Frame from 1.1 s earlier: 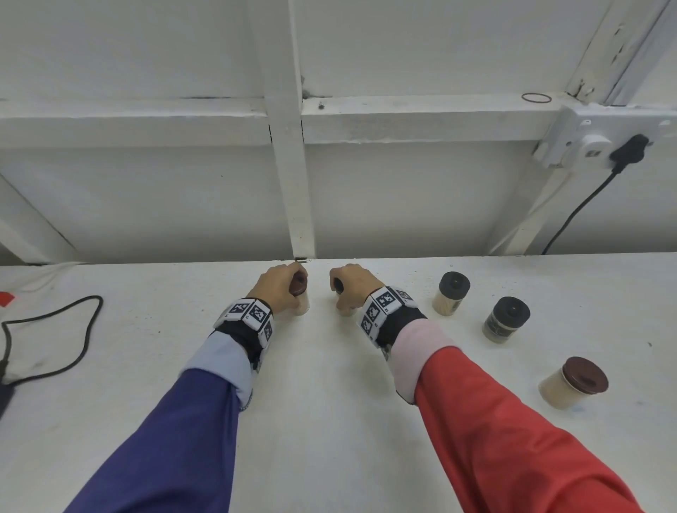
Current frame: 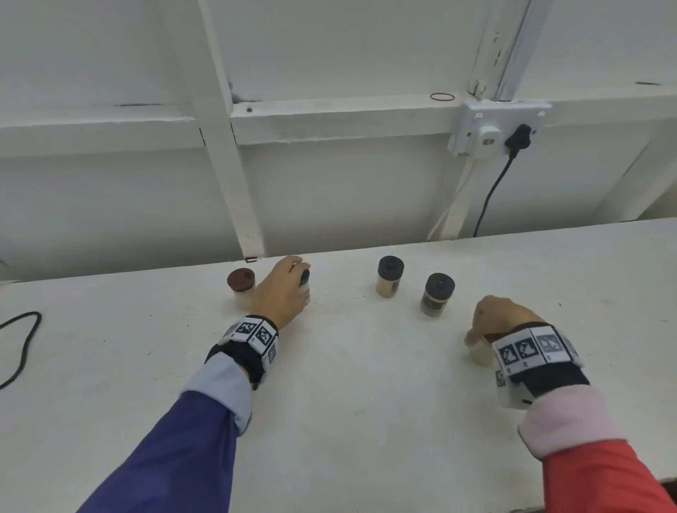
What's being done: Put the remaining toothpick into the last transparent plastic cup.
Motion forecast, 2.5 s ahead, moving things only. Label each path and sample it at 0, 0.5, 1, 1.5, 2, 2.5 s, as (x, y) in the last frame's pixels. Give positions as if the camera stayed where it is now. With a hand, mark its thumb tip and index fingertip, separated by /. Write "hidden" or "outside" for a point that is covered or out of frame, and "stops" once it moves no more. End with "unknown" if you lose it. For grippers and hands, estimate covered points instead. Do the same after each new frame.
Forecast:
toothpick cup with brown lid: (483, 349) (384, 288) (349, 283) (359, 275) (349, 273) (349, 273)
toothpick cup with black lid: (389, 276) (389, 276) (389, 276) (389, 276) (397, 279) (406, 281)
dark cup with black lid: (437, 294) (437, 294) (437, 294) (437, 294) (431, 277) (434, 276)
left hand: (306, 290)/(306, 267) (305, 293)/(307, 272) (295, 290)/(307, 268) (363, 276)/(369, 250) (394, 280)/(403, 260) (401, 282)/(409, 262)
right hand: (471, 347)/(480, 332) (378, 290)/(374, 278) (352, 283)/(342, 277) (391, 279)/(407, 250) (431, 285)/(425, 274) (435, 287)/(424, 276)

